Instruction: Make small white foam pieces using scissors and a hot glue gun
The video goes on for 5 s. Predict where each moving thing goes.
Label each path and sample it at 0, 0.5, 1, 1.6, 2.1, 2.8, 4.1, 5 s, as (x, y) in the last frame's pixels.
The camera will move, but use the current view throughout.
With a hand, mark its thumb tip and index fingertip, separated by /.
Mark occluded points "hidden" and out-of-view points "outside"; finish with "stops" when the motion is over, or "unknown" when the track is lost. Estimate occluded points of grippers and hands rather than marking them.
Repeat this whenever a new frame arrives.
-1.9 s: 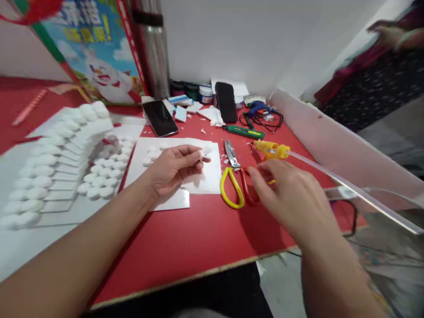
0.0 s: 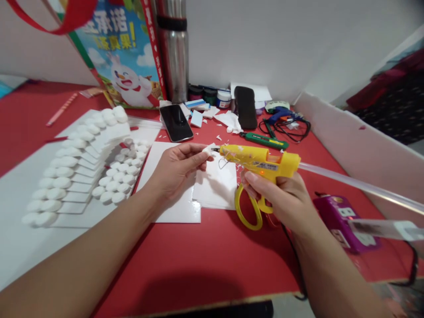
yellow hot glue gun: (265, 164) (261, 166) (257, 165) (262, 161) (259, 164) (260, 164) (274, 152) (272, 154)
small white foam piece: (209, 151) (209, 152) (210, 152) (211, 151) (210, 153) (209, 150) (222, 159) (226, 163)
left hand: (213, 153)/(209, 150) (213, 155)/(210, 151) (214, 154)/(211, 152) (214, 153)/(210, 152) (215, 155)/(210, 152) (211, 153)/(209, 153) (221, 161)/(217, 159) (226, 166)/(219, 164)
right hand: (246, 173)/(251, 188) (242, 176)/(247, 188) (239, 176)/(245, 189) (243, 171)/(255, 191) (241, 174)/(246, 188) (242, 174)/(250, 189) (255, 159)/(250, 167) (253, 162)/(245, 170)

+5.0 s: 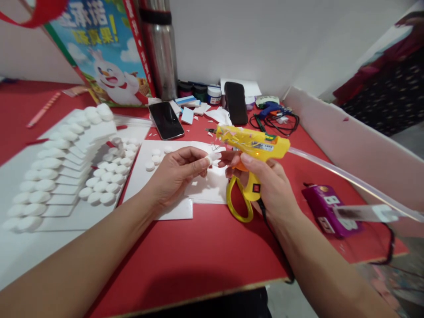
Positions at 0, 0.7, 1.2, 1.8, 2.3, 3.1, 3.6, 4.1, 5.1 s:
yellow hot glue gun: (257, 146) (253, 149) (246, 156) (247, 154) (247, 155) (253, 153) (264, 147) (243, 154) (253, 151)
small white foam piece: (214, 157) (212, 161) (213, 163) (210, 158) (210, 159) (209, 158) (208, 160) (215, 167) (217, 168)
left hand: (214, 160)/(208, 159) (215, 162)/(208, 160) (216, 162)/(211, 160) (212, 156)/(208, 160) (213, 156)/(208, 162) (212, 155)/(207, 159) (212, 157)/(210, 159) (219, 170)/(215, 168) (222, 169)/(223, 163)
right hand: (240, 154)/(233, 163) (233, 159)/(226, 166) (225, 166)/(217, 158) (228, 163)/(220, 160) (226, 164)/(218, 163) (230, 162)/(221, 159) (238, 156)/(234, 163) (214, 169)/(223, 172) (224, 165)/(230, 162)

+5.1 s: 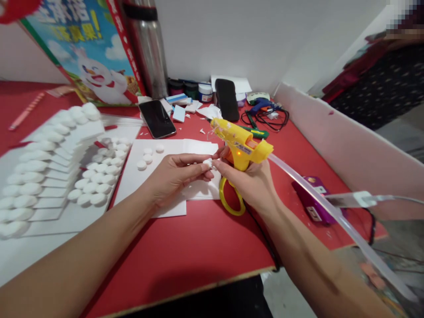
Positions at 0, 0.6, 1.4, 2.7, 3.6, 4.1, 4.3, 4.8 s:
yellow hot glue gun: (241, 145) (235, 149) (229, 153) (231, 153) (235, 150) (231, 153) (231, 153) (234, 151)
small white foam piece: (208, 163) (207, 165) (187, 147) (187, 145) stops
left hand: (213, 164)/(213, 158) (212, 165)/(207, 164) (192, 145)/(187, 145) (191, 145)/(187, 144) (188, 145)/(186, 145) stops
right hand: (215, 160)/(220, 157) (215, 161)/(218, 163) (217, 160)/(221, 172) (216, 160)/(224, 174) (220, 156)/(222, 167) (217, 160)/(225, 175) (217, 160)/(225, 175) (219, 157)/(226, 171)

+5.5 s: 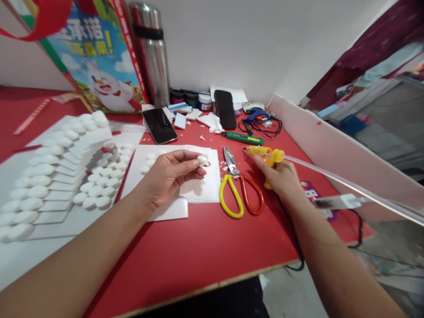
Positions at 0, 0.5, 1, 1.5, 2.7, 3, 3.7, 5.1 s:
right hand: (253, 157)/(261, 173) (269, 188)/(272, 180) (223, 165)/(205, 158) (222, 167)/(203, 161) (226, 166)/(208, 159) (220, 171)/(198, 163) (223, 159)/(218, 146) (218, 155)/(226, 173)

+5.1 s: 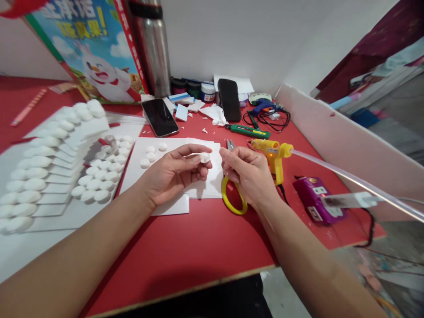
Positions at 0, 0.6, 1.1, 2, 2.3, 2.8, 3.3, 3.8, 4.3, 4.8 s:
small white foam piece: (205, 158) (209, 165) (209, 169) (207, 163) (205, 162) (202, 159) (200, 156) (207, 160) (208, 162) (207, 166)
left hand: (206, 159)/(210, 152) (209, 167)/(212, 155) (210, 170)/(216, 160) (211, 168)/(211, 161) (207, 166)/(211, 159) (205, 162)/(206, 157) (203, 161)/(204, 153) (210, 164)/(212, 158) (211, 162)/(212, 160) (207, 167)/(219, 161)
right hand: (221, 148)/(229, 168) (215, 156)/(217, 172) (211, 166)/(223, 174) (222, 156)/(221, 161) (220, 154)/(228, 164) (222, 154)/(217, 157) (231, 141)/(239, 162) (210, 161)/(213, 160) stops

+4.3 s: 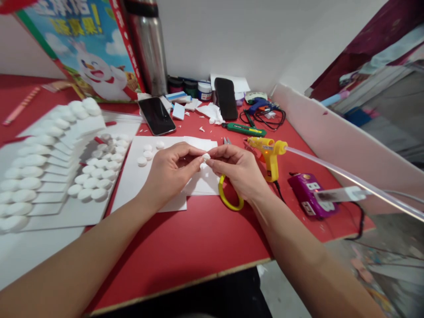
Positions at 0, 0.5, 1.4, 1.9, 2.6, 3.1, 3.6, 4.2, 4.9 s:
yellow and red handled scissors: (231, 165) (231, 165) (234, 164) (238, 166) (239, 180) (228, 179) (227, 181) (230, 185) (247, 178)
small white foam piece: (205, 159) (204, 163) (200, 151) (203, 154) (204, 157) (212, 161) stops
left hand: (208, 159)/(209, 157) (204, 164)/(215, 158) (199, 153)/(199, 148) (200, 159)/(203, 147) (203, 160)/(204, 152) (212, 168)/(212, 157) (215, 168)/(210, 163) (215, 168)/(212, 165) (211, 168)/(216, 160)
right hand: (206, 160)/(209, 156) (206, 160)/(210, 156) (231, 175)/(236, 172) (236, 177)/(244, 169) (217, 207)/(237, 178) (208, 202)/(227, 175) (212, 194)/(227, 182) (217, 199)/(230, 183) (225, 202)/(242, 174)

